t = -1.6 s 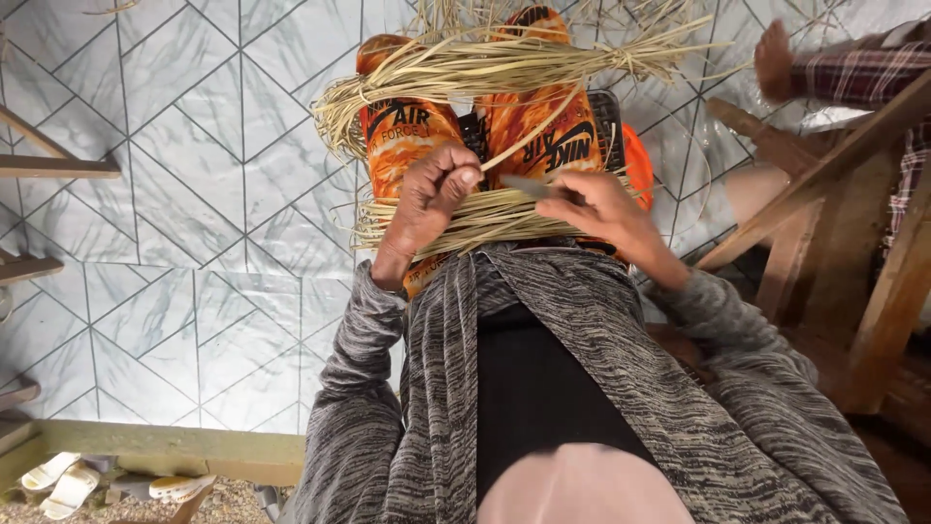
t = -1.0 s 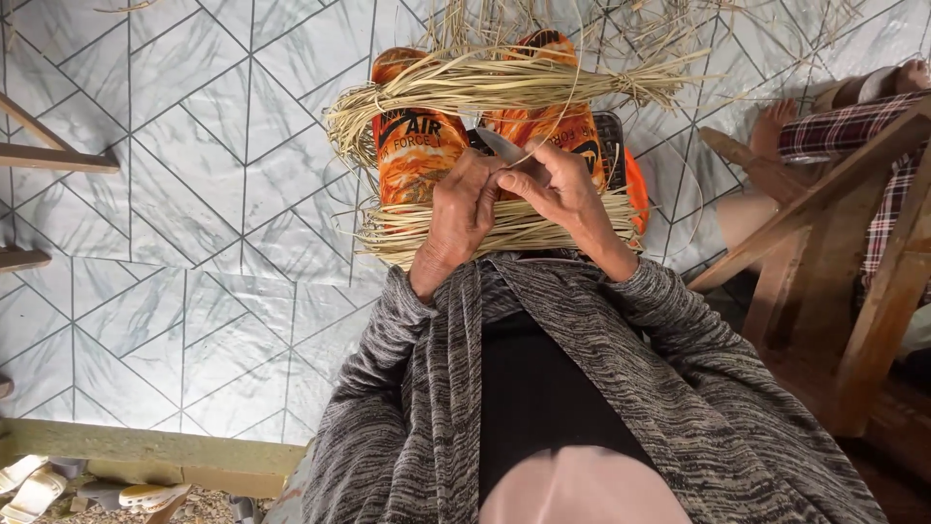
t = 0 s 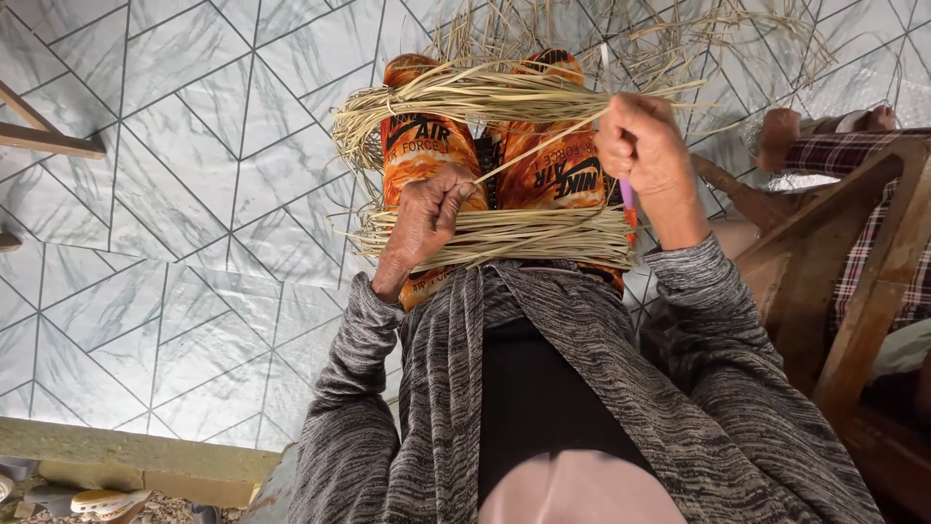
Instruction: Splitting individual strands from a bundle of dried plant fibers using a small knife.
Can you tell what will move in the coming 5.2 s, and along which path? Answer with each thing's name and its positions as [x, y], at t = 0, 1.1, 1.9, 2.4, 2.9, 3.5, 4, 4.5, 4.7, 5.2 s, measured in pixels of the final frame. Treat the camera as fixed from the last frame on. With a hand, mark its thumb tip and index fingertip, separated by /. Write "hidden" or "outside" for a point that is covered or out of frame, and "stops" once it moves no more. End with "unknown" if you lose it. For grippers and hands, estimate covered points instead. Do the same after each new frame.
small knife with purple handle: [618, 146] [526, 148] [569, 141] [611, 125] [593, 117] [539, 135] [541, 141] [532, 159] [512, 143] [505, 172]
dried fiber strand: [541, 144] [529, 106] [521, 141] [530, 136] [467, 85] [520, 113] [515, 115] [510, 117] [496, 89] [490, 101]
left hand: [462, 192]/[471, 195] [481, 159]/[496, 153] [474, 181]/[487, 195] [458, 192]/[466, 201] [435, 147]/[450, 143] [474, 165]/[487, 169] [473, 162]/[486, 171] [487, 150]/[491, 144] [476, 139]/[481, 137] [479, 142]/[480, 136]
right hand: [623, 97]/[631, 134] [505, 147]/[509, 165] [558, 106]/[570, 151] [620, 70]/[621, 112] [590, 77]/[586, 100] [505, 136]/[497, 132] [510, 136]/[506, 134] [493, 144]/[493, 139] [501, 150]/[502, 121] [491, 172]/[488, 125]

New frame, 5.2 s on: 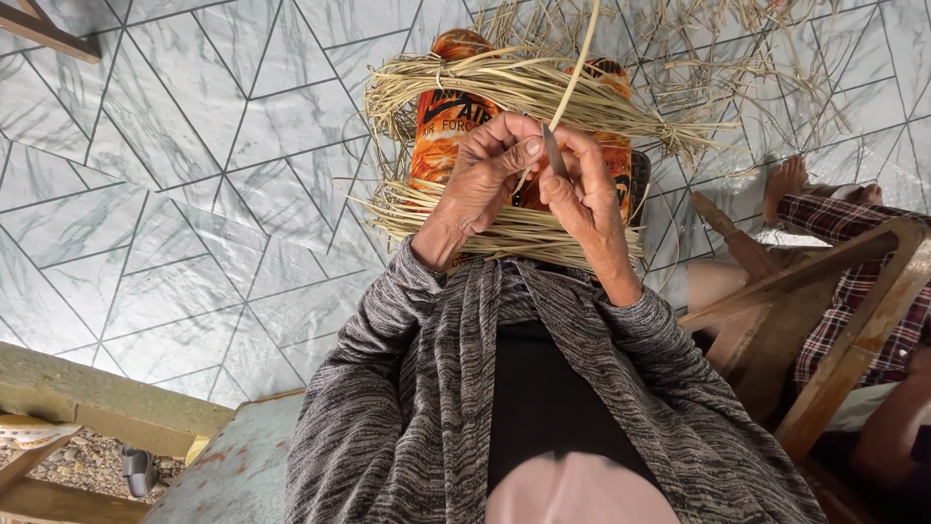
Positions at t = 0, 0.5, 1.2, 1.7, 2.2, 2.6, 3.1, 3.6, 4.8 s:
small knife with purple handle: [561, 178] [561, 184] [559, 215] [561, 223] [558, 223] [556, 222] [555, 224] [561, 225] [620, 192]
dried fiber strand: [563, 105] [557, 103] [548, 102] [552, 107] [549, 112] [548, 110] [551, 111] [554, 114] [578, 129]
left hand: [542, 142]/[541, 136] [543, 137]/[542, 131] [539, 129]/[543, 117] [539, 134]/[542, 125] [536, 135]/[539, 128] [531, 136]/[537, 129] [535, 137]/[541, 131] [543, 142]/[548, 129] [537, 160]/[543, 150]
right hand: [548, 174]/[555, 127] [557, 174]/[560, 124] [557, 189]/[548, 139] [559, 195]/[541, 150] [557, 194]/[535, 152] [558, 192]/[534, 155] [559, 193]/[534, 155] [565, 193]/[539, 158] [633, 150]/[591, 120]

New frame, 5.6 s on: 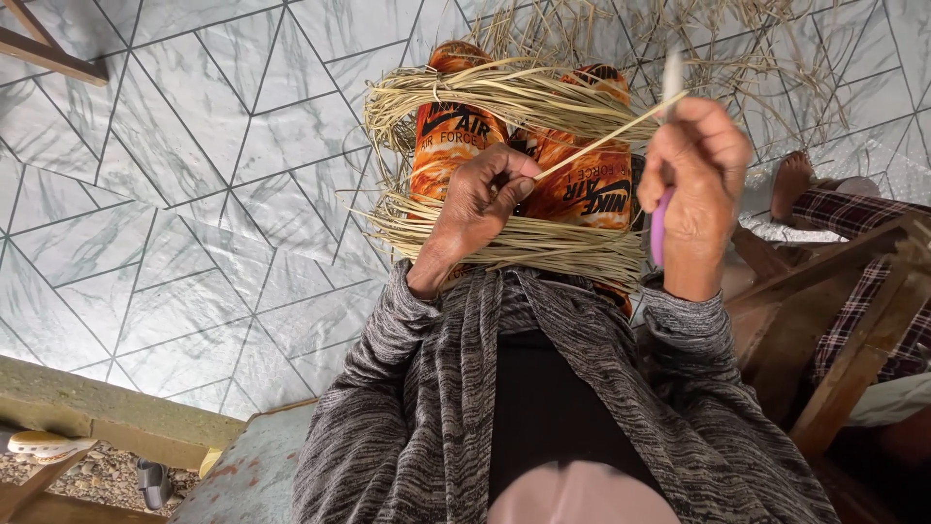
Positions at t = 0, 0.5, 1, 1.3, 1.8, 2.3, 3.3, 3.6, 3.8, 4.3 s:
small knife with purple handle: [665, 160] [655, 148] [651, 139] [697, 118] [749, 104] [695, 129] [535, 193] [536, 190] [556, 188] [588, 191]
dried fiber strand: [596, 144] [591, 137] [585, 142] [521, 106] [440, 89] [449, 106] [482, 137] [477, 156] [506, 167] [465, 157]
left hand: [532, 180]/[539, 173] [530, 177]/[533, 170] [521, 180]/[522, 176] [477, 166]/[478, 159] [444, 135]/[453, 128] [479, 141]/[476, 133] [515, 155]/[515, 159] [508, 161]/[514, 170] [482, 159]/[494, 170] [321, 142]/[332, 164]
right hand: [667, 125]/[661, 110] [671, 110]/[657, 80] [641, 110]/[642, 123] [688, 82]/[686, 91] [738, 69]/[768, 47] [708, 76]/[662, 92] [548, 155]/[528, 197] [550, 157]/[541, 201] [574, 153]/[561, 202] [610, 152]/[595, 199]

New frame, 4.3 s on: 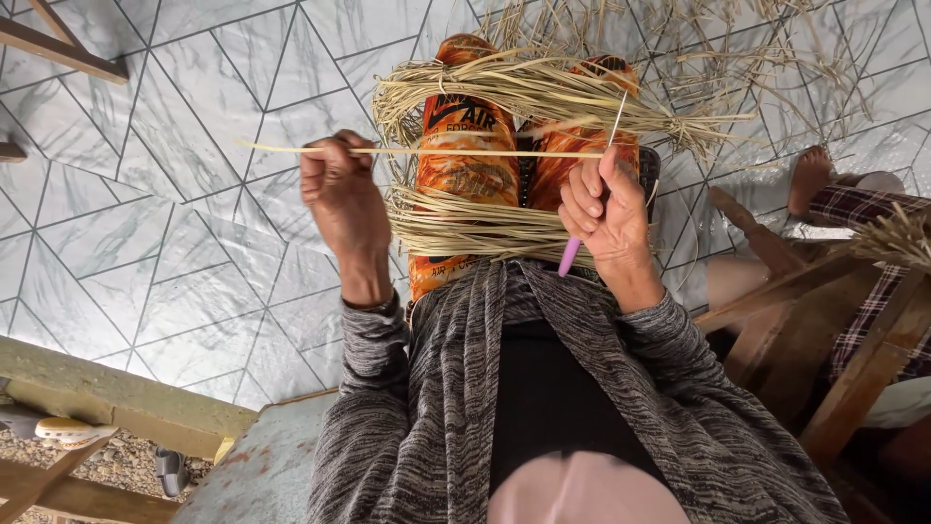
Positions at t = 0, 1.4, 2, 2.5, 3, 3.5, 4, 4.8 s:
small knife with purple handle: [596, 186] [588, 175] [638, 176] [667, 185] [709, 201] [714, 202] [674, 211] [717, 210]
dried fiber strand: [473, 153] [536, 135] [495, 128] [428, 133] [417, 156] [472, 170] [507, 188] [608, 185]
left hand: [331, 139]/[342, 161] [566, 141]/[577, 143] [305, 103]/[318, 118] [151, 112]/[143, 134] outside/[6, 141] [214, 101]/[165, 83] [635, 199]/[642, 197] [575, 196]/[577, 191]
right hand: [618, 147]/[604, 195] [615, 140]/[592, 190] [671, 136]/[648, 182] [701, 145]/[681, 184] [750, 160]/[729, 198] [745, 167]/[723, 208] [690, 184]/[677, 225] [766, 174]/[736, 191]

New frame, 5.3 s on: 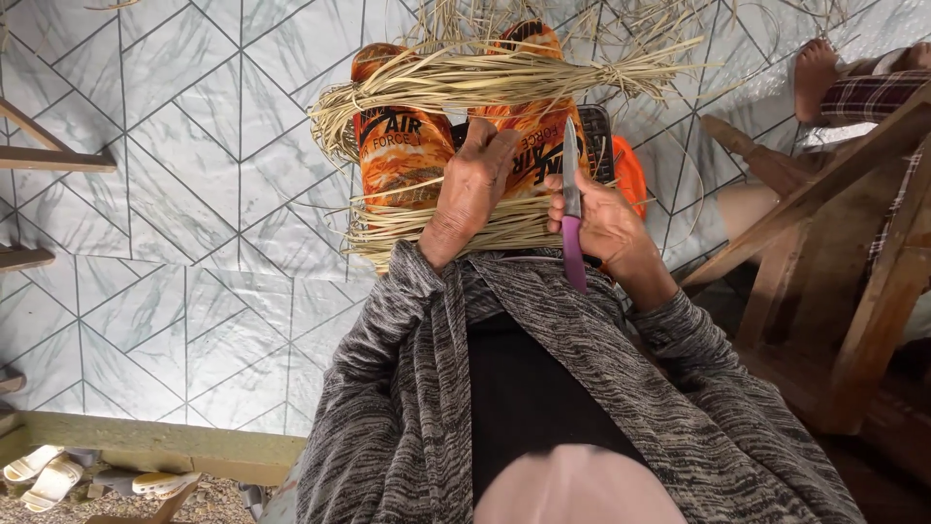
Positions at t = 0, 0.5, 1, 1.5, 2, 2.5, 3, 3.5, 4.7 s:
small knife with purple handle: [570, 204] [567, 215] [575, 170] [570, 176] [588, 164] [594, 156] [577, 168] [786, 175] [723, 191]
dried fiber strand: [509, 166] [516, 178] [568, 142] [557, 160] [555, 164] [520, 121] [480, 163] [486, 199] hidden
left hand: [512, 145]/[518, 131] [506, 144]/[509, 144] [536, 167]/[542, 161] [538, 171]/[543, 178] [533, 170]/[536, 181] [502, 145]/[502, 142] [401, 138]/[396, 141] [14, 272]/[14, 267] [190, 223]/[145, 221]
right hand: [581, 167]/[549, 179] [558, 178]/[549, 191] [561, 147]/[564, 177] [560, 155]/[563, 186] [579, 145]/[584, 183] [571, 118]/[559, 96] [552, 181]/[543, 189] [728, 158]/[730, 157] [689, 191]/[694, 188]

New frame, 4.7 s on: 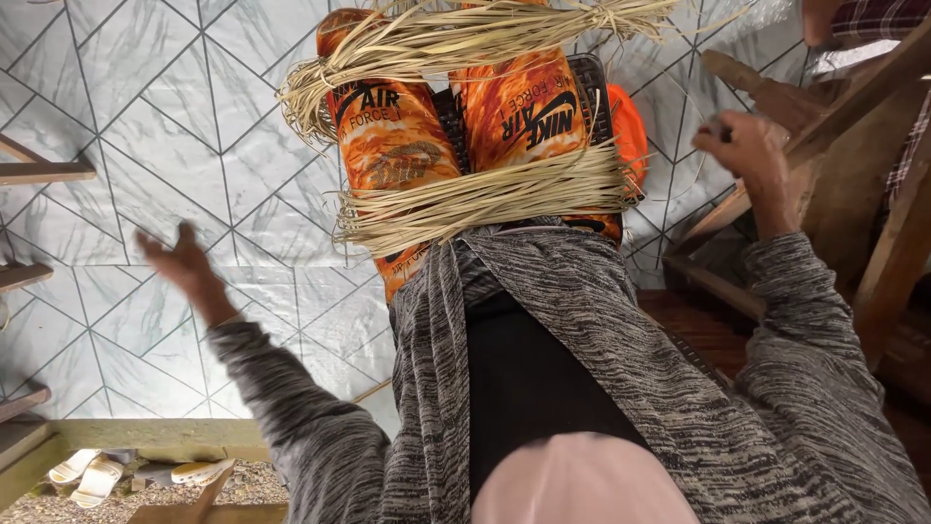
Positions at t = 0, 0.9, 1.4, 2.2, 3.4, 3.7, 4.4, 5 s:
small knife with purple handle: [732, 138] [584, 98] [583, 98] [579, 100] [590, 80] [623, 50] [547, 64] [540, 71]
dried fiber strand: hidden [489, 85] [472, 82] [460, 74] [513, 119] [460, 186] [573, 114] [608, 128]
left hand: [187, 226]/[143, 228] [461, 89]/[456, 91] [453, 90]/[444, 102] [440, 81]/[440, 90] [510, 132]/[518, 118] [456, 168]/[460, 166] [513, 63]/[518, 51] [506, 54]/[504, 54]
right hand: [694, 142]/[700, 138] [561, 92]/[555, 102] [560, 90]/[556, 99] [555, 91]/[553, 99] [565, 55]/[555, 59] [603, 23]/[597, 18] [492, 86]/[503, 81] [480, 92]/[494, 101]

